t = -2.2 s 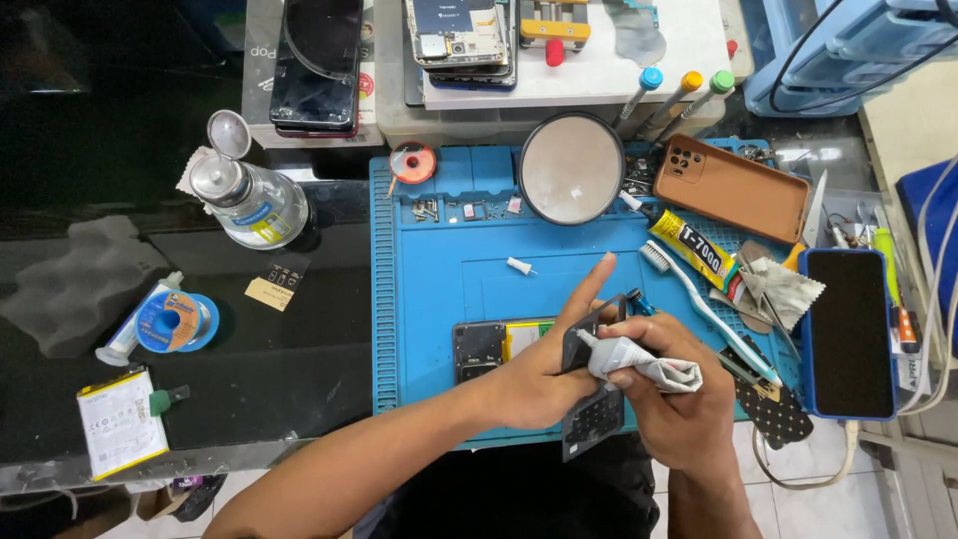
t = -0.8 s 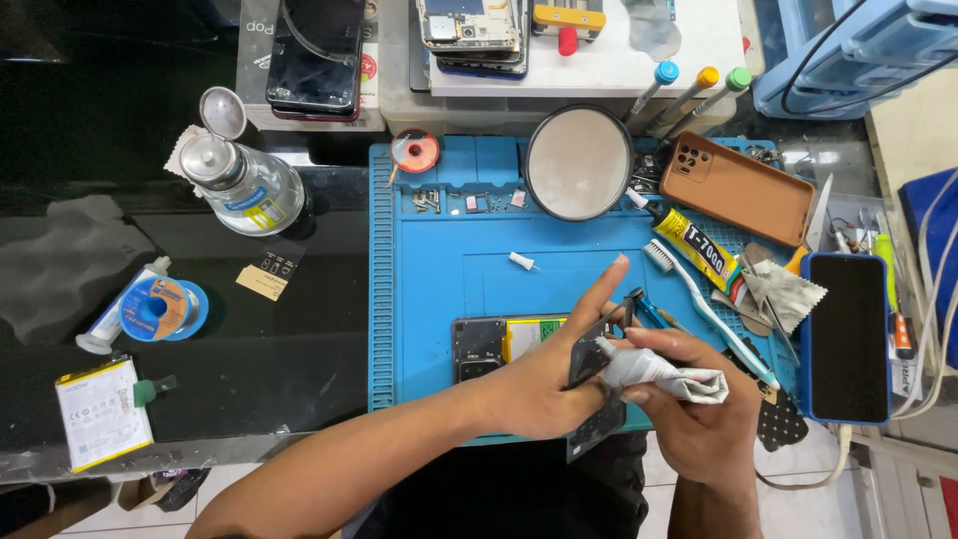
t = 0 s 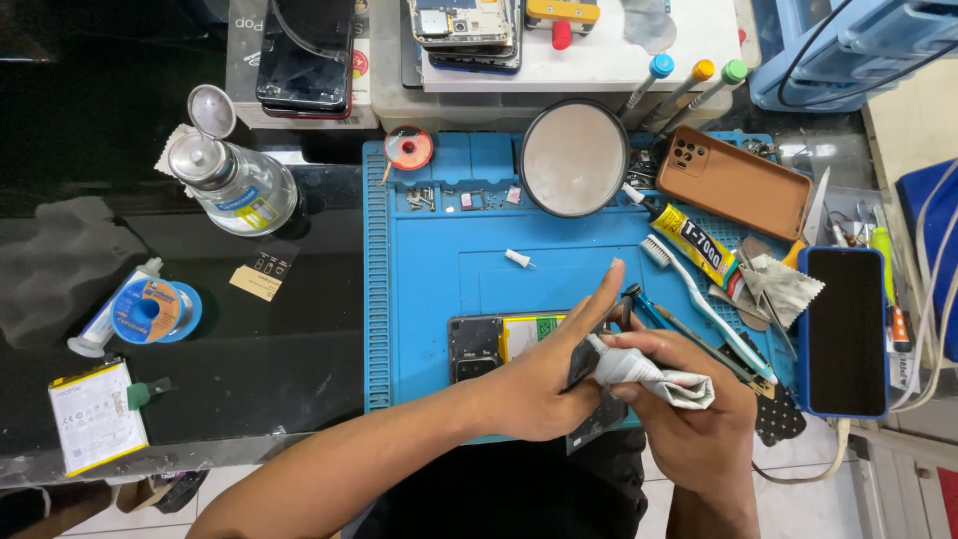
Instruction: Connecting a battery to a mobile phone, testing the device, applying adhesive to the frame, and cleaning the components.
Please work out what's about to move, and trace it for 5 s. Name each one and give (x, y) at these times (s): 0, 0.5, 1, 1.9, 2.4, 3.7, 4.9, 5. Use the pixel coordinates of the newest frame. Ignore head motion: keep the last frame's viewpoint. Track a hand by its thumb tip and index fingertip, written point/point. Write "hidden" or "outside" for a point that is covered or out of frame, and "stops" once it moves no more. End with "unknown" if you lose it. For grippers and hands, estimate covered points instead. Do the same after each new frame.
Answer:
white adhesive tube: (650, 373) (653, 375) (650, 378) (649, 378) (666, 369) (671, 355) (679, 344) (685, 340)
right hand: (616, 382)/(621, 343) (618, 385)/(632, 337) (615, 385)/(634, 345) (616, 381)/(629, 343) (633, 374)/(650, 338) (640, 362)/(651, 322) (648, 349)/(661, 313) (656, 342)/(664, 310)

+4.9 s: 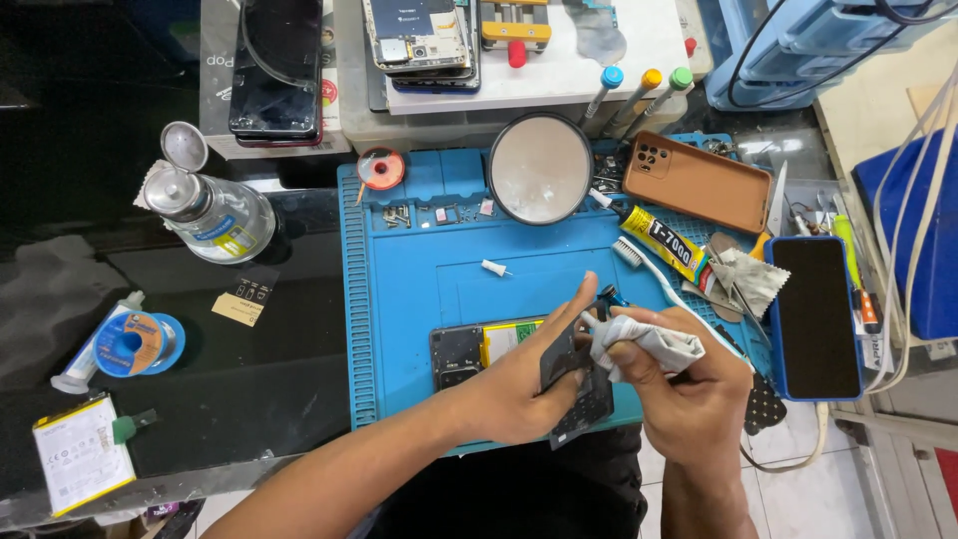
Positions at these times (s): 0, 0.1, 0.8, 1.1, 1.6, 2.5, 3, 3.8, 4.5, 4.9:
white adhesive tube: (644, 340) (649, 335) (651, 339) (652, 335) (648, 334) (656, 331) (656, 336) (656, 351) (670, 334) (721, 350)
gray phone back cover: (578, 379) (579, 379) (580, 380) (578, 379) (576, 376) (579, 374) (580, 373) (577, 375) (577, 380) (567, 397)
right hand: (615, 346)/(626, 311) (622, 339)/(628, 308) (621, 343)/(629, 311) (622, 335)/(631, 309) (620, 336)/(628, 309) (626, 332)/(628, 307) (624, 334)/(628, 315) (627, 351)/(633, 333) (643, 324)/(647, 306) (733, 353)/(690, 321)

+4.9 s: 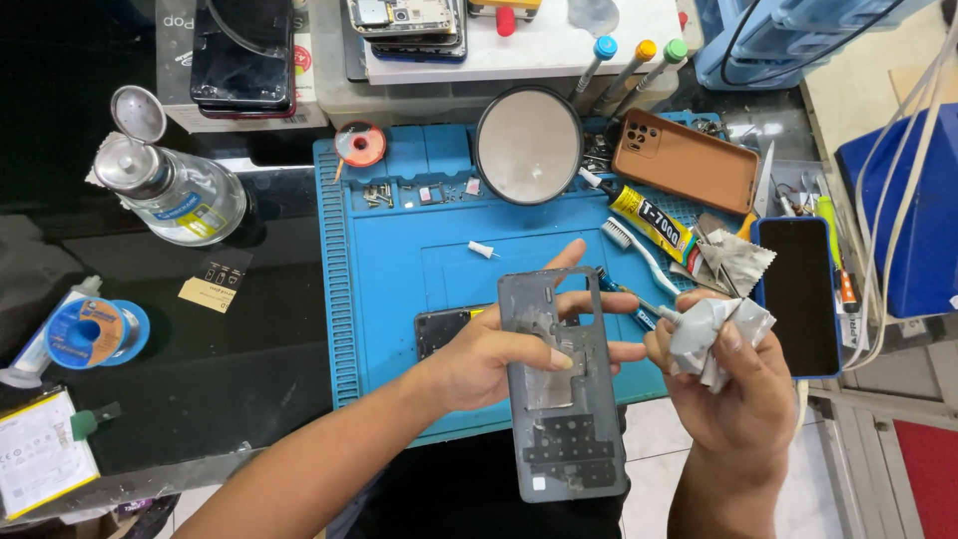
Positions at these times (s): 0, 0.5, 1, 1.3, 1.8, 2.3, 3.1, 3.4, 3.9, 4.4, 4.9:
white adhesive tube: (714, 332) (706, 336) (703, 354) (679, 338) (656, 323) (638, 325) (601, 362) (595, 375) (615, 381) (576, 392) (580, 388)
gray phone back cover: (561, 383) (547, 386) (523, 356) (510, 330) (506, 330) (505, 360) (519, 481) stops
left hand: (566, 357)/(583, 239) (555, 351)/(580, 234) (514, 234)/(574, 256) (484, 213)/(512, 214) (532, 324)/(476, 194) (559, 317)/(532, 222) (612, 367)/(620, 240) (607, 300)/(606, 292) (618, 313)/(622, 295) (653, 314)/(573, 323) (684, 288)/(666, 294)
right hand: (727, 335)/(682, 303) (725, 340)/(676, 307) (696, 378)/(683, 288) (700, 346)/(652, 308) (660, 324)/(660, 265) (658, 324)/(636, 255) (662, 310)/(662, 357) (648, 319)/(623, 277) (652, 320)/(634, 305) (625, 329)/(610, 286) (652, 309)/(645, 338)

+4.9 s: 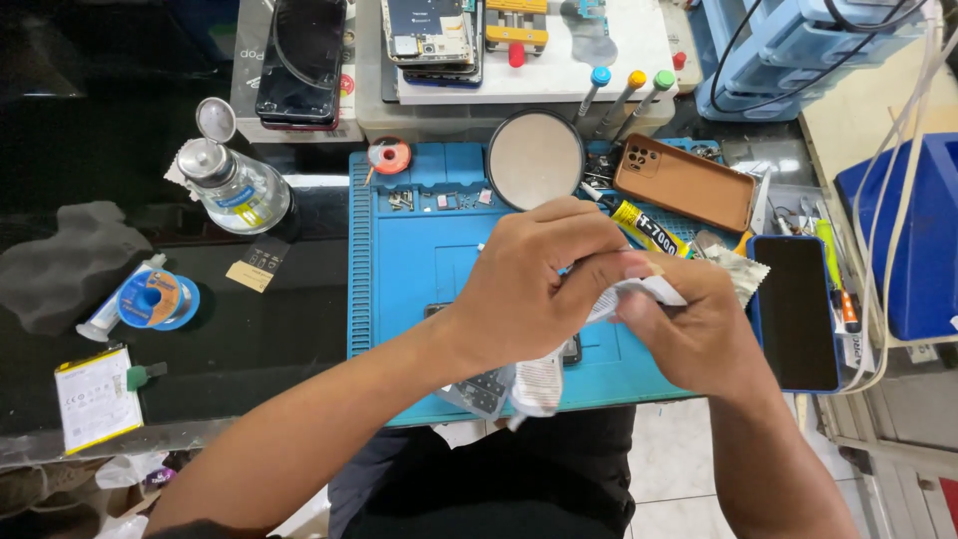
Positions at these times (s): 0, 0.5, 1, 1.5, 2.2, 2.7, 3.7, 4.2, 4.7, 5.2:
white adhesive tube: (557, 352) (599, 324) (586, 334) (596, 314) (604, 332) (605, 325) (616, 356) (611, 335) (607, 319) (577, 304)
left hand: (635, 254)/(627, 266) (635, 248)/(620, 263) (619, 264)/(601, 281) (611, 268)/(546, 288) (608, 272)/(595, 291) (611, 269)/(597, 289) (648, 298)/(574, 324) (657, 276)/(584, 309) (644, 282)/(582, 300) (618, 265)/(627, 260)
right hand: (625, 290)/(621, 319) (639, 281)/(619, 285) (616, 317)/(645, 345) (624, 288)/(625, 311) (605, 326)/(627, 344) (575, 340)/(588, 340) (584, 326)/(611, 338) (570, 309)/(577, 305) (568, 310)/(562, 280) (576, 314)/(600, 344)

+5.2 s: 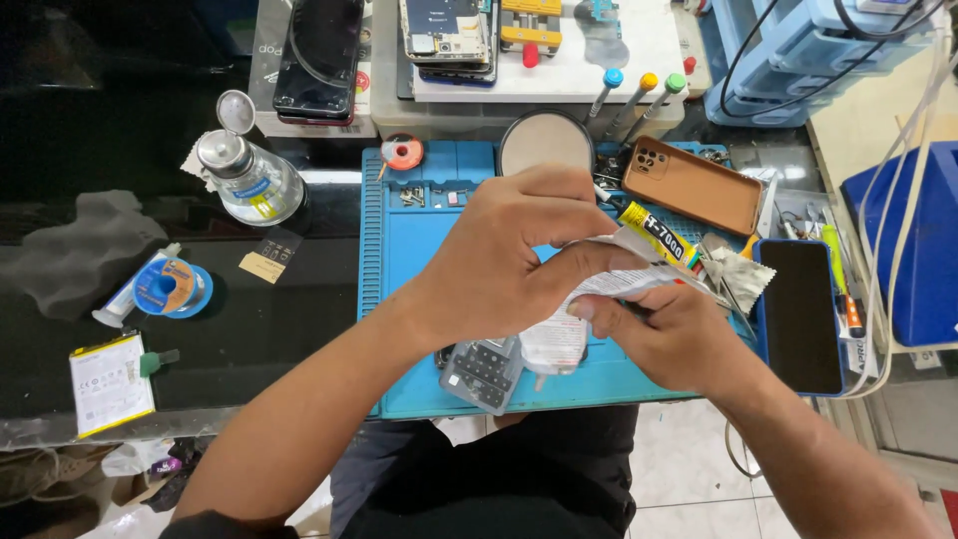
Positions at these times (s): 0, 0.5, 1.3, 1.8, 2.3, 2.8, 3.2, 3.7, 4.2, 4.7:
white adhesive tube: (587, 296) (600, 274) (586, 283) (595, 318) (573, 292) (566, 306) (549, 315) (570, 302) (567, 313) (564, 322)
left hand: (630, 255)/(639, 251) (625, 225)/(523, 232) (618, 225)/(526, 245) (609, 197)/(537, 243) (591, 227)/(588, 200) (575, 237)/(584, 228) (561, 240)/(572, 238) (578, 244)/(574, 257) (577, 246)/(573, 271) (572, 266)/(581, 256)
right hand: (584, 309)/(607, 339) (584, 309)/(574, 302) (659, 253)/(676, 186) (643, 215)/(631, 222) (617, 241)/(620, 228) (595, 274)/(595, 222) (589, 262)/(577, 242) (597, 249)/(597, 256) (599, 256)/(586, 250) (597, 283)/(577, 265)

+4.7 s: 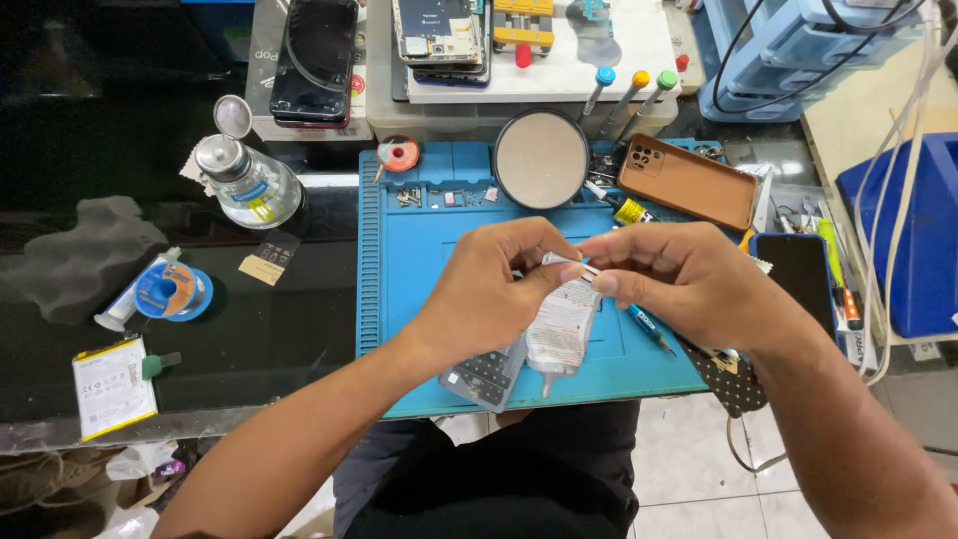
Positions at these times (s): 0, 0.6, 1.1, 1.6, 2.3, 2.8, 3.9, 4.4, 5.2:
white adhesive tube: (564, 320) (566, 318) (567, 315) (576, 306) (568, 304) (567, 283) (607, 269) (601, 284) (629, 323)
gray phone back cover: (489, 367) (489, 367) (489, 367) (489, 367) (489, 367) (489, 367) (489, 367) (457, 322) (455, 304)
left hand: (572, 266)/(580, 255) (572, 267)/(577, 260) (578, 259)/(566, 231) (576, 274)/(581, 255) (575, 277)/(584, 259) (565, 256)/(562, 256) (461, 378)/(416, 344) (488, 390)/(432, 379) (460, 346)/(470, 302)
right hand: (597, 281)/(576, 264) (583, 278)/(580, 281) (597, 283)/(572, 254) (588, 280)/(596, 270) (588, 277)/(585, 260) (589, 269)/(587, 274) (608, 283)/(607, 267) (604, 295)/(598, 269) (635, 337)/(628, 301)

